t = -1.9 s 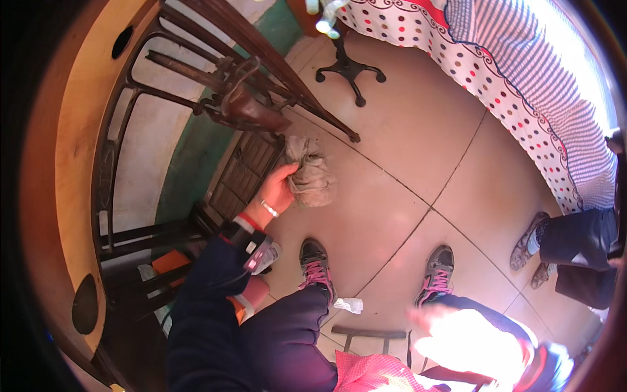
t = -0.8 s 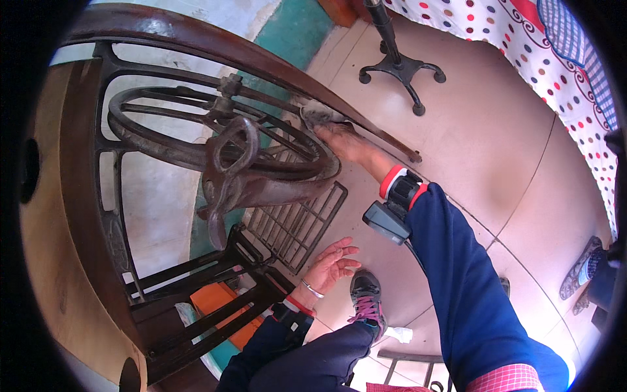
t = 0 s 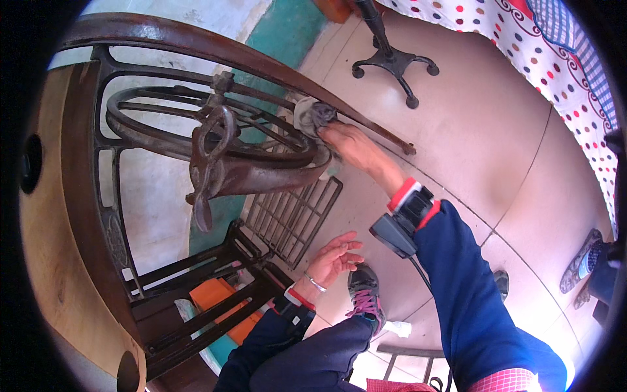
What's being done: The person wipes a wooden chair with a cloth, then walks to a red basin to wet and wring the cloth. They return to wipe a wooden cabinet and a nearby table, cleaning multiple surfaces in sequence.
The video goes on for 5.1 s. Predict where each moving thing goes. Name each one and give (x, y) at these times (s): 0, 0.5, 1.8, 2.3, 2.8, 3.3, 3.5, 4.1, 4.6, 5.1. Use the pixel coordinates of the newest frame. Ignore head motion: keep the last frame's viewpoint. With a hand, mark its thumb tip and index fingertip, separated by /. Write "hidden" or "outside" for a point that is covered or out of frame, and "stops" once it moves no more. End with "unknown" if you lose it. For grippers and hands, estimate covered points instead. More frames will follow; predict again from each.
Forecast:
grey cleaning cloth: (313, 118) (304, 118) (303, 111) (306, 117) (286, 128) (302, 134) (314, 121) (307, 108) (311, 114) (336, 200)
right hand: (327, 140)/(322, 136) (324, 136)/(321, 132) (314, 113)/(309, 109) (320, 127)/(324, 135) (324, 149)/(310, 136) (333, 153)/(336, 158) (325, 129)/(331, 144) (304, 129)/(309, 123) (322, 135)/(317, 124) (342, 207)/(345, 193)

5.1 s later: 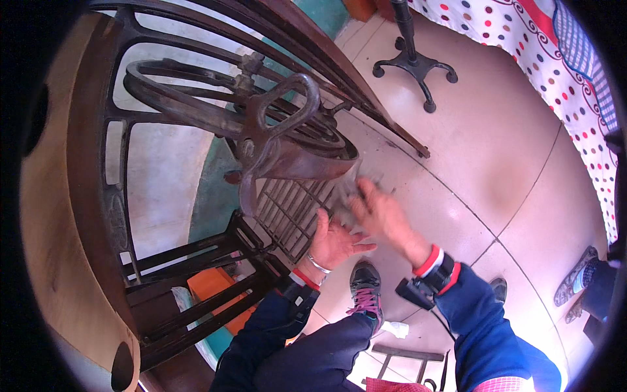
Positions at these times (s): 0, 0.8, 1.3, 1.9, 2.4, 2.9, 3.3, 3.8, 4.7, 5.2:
grey cleaning cloth: (349, 196) (343, 213) (410, 197) (474, 299) (457, 370) (430, 331) (438, 327) (442, 327) (431, 366) (416, 391)
left hand: (318, 212)/(351, 206) (324, 220)/(338, 206) (345, 235)/(353, 222) (392, 349)/(415, 273) (432, 390)/(454, 365) (421, 342)/(427, 305) (428, 339)/(435, 299) (437, 338)/(447, 301) (420, 375)/(429, 350) outside/(424, 378)
right hand: (355, 203)/(359, 190) (360, 226)/(357, 196) (426, 200)/(418, 191) (504, 307)/(474, 289) (463, 374)/(463, 352) (499, 344)/(527, 301) (489, 349)/(513, 306) (495, 331)/(512, 291) (465, 374)/(473, 346) outside/(440, 385)

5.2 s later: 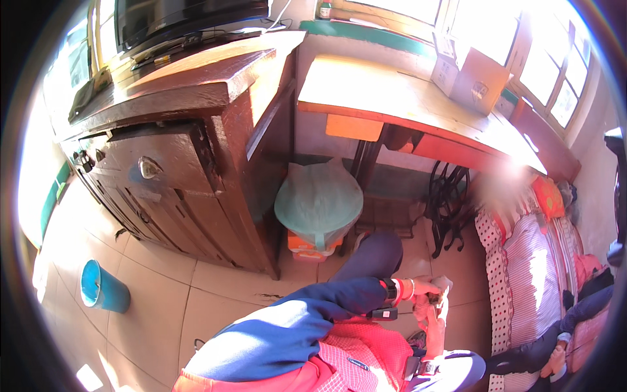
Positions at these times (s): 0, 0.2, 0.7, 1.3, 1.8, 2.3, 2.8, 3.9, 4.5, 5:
grey cleaning cloth: (434, 297) (437, 298) (440, 297) (429, 303) (391, 310) (385, 315) (499, 377) hidden hidden hidden
left hand: (439, 292)/(438, 291) (432, 305)/(439, 306) (431, 279)/(428, 276) (435, 295)/(434, 301) (408, 295)/(406, 300) (405, 301)/(395, 312) (520, 365)/(504, 372) unknown
right hand: (434, 310)/(441, 303) (430, 312)/(437, 303) (452, 311)/(452, 301) (431, 311)/(438, 307) (427, 328)/(430, 333) (405, 355)/(406, 359) outside outside unknown

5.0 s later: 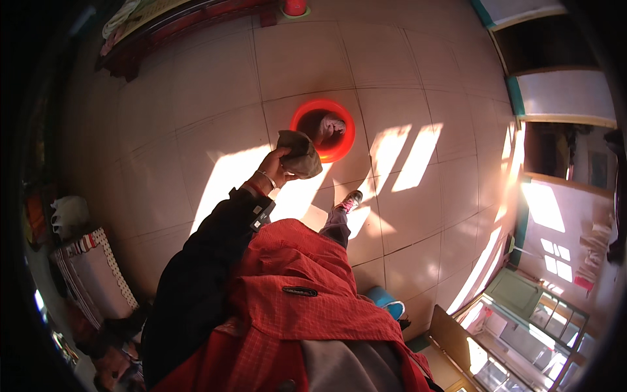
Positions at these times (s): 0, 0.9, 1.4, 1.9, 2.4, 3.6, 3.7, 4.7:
grey cleaning cloth: (299, 155) (312, 131) (312, 131) (318, 134) (320, 133) (318, 136) (320, 137) (316, 145)
left hand: (287, 146)/(296, 146) (311, 152)/(309, 154) (335, 146)/(325, 144) (339, 132)/(331, 135) (320, 142)/(315, 144) (313, 136)/(305, 137) (315, 137)/(305, 138) (313, 141)/(306, 139)
right hand: (359, 291)/(356, 291) (405, 113)/(402, 115) (330, 133)/(318, 130) (318, 136)/(307, 133) (316, 130)/(309, 129) (311, 131)/(302, 128) (314, 134)/(304, 133) (313, 150)/(312, 148)

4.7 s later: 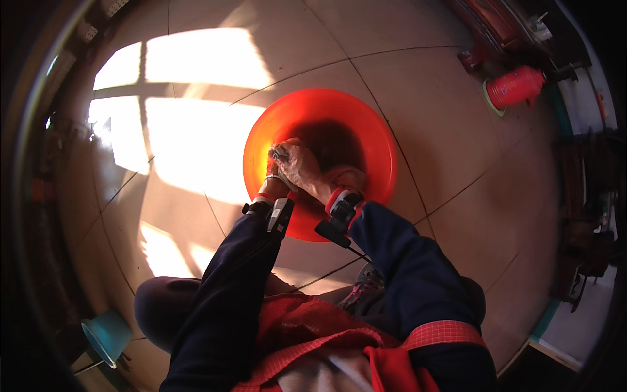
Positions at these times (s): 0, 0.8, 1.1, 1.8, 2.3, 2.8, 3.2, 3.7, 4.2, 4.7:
grey cleaning cloth: (283, 157) (289, 163) (294, 165) (294, 161) (309, 170) (306, 157) (301, 159) (282, 155) (305, 148) (306, 154)
left hand: (301, 165)/(302, 151) (270, 148)/(295, 150) (307, 164)/(311, 155) (277, 153)/(304, 152) (314, 172)/(308, 155) (301, 175)/(289, 161) (290, 161)/(280, 156) (270, 142)/(287, 141) (283, 140)/(284, 135) (285, 152)/(289, 149)
right hand: (272, 155)/(278, 153) (289, 173)/(290, 168) (285, 160)/(290, 161) (298, 171)/(306, 160) (298, 151)/(300, 154) (308, 174)/(310, 148) (318, 150)/(325, 128) (270, 154)/(274, 150) (319, 140)/(326, 122) (319, 155)/(321, 146)

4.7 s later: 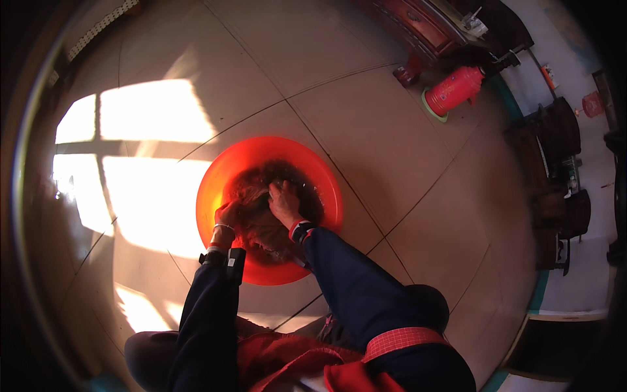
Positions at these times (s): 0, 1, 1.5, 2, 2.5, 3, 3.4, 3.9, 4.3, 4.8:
grey cleaning cloth: (255, 201) (256, 201) (244, 196) (248, 205) (260, 198) (252, 189) (257, 182) (275, 183) (259, 200) (272, 192)
left hand: (236, 201)/(239, 198) (255, 205)/(251, 193) (225, 189)/(246, 188) (240, 192)/(249, 193) (258, 207)/(248, 190) (242, 179)/(240, 178) (243, 171)/(252, 166) (263, 172)/(266, 166) (236, 181)/(259, 174) (279, 197)/(275, 195)
right hand: (268, 199)/(268, 190) (266, 205)/(258, 185) (250, 198)/(248, 192) (244, 194)/(249, 193) (273, 214)/(266, 198) (258, 185)/(253, 187) (252, 169)/(248, 172) (272, 166)/(266, 169) (248, 214)/(254, 194) (254, 188)/(263, 191)

